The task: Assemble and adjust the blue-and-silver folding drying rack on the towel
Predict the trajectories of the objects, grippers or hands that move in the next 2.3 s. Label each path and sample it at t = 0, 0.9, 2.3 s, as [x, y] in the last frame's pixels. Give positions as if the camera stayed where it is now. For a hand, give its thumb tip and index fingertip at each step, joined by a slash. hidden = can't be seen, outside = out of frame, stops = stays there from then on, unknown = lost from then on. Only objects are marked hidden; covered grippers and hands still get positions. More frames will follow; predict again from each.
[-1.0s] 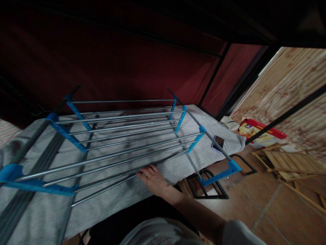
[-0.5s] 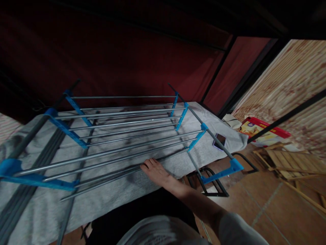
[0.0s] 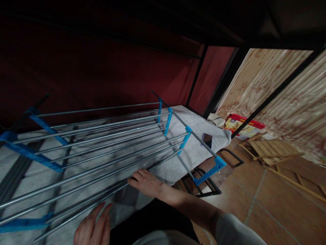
left hand: [105, 225]/[112, 207] [94, 215]/[103, 199] outside/[27, 225]
right hand: [134, 184]/[130, 183] [136, 184]/[133, 183] [136, 181]/[121, 182]

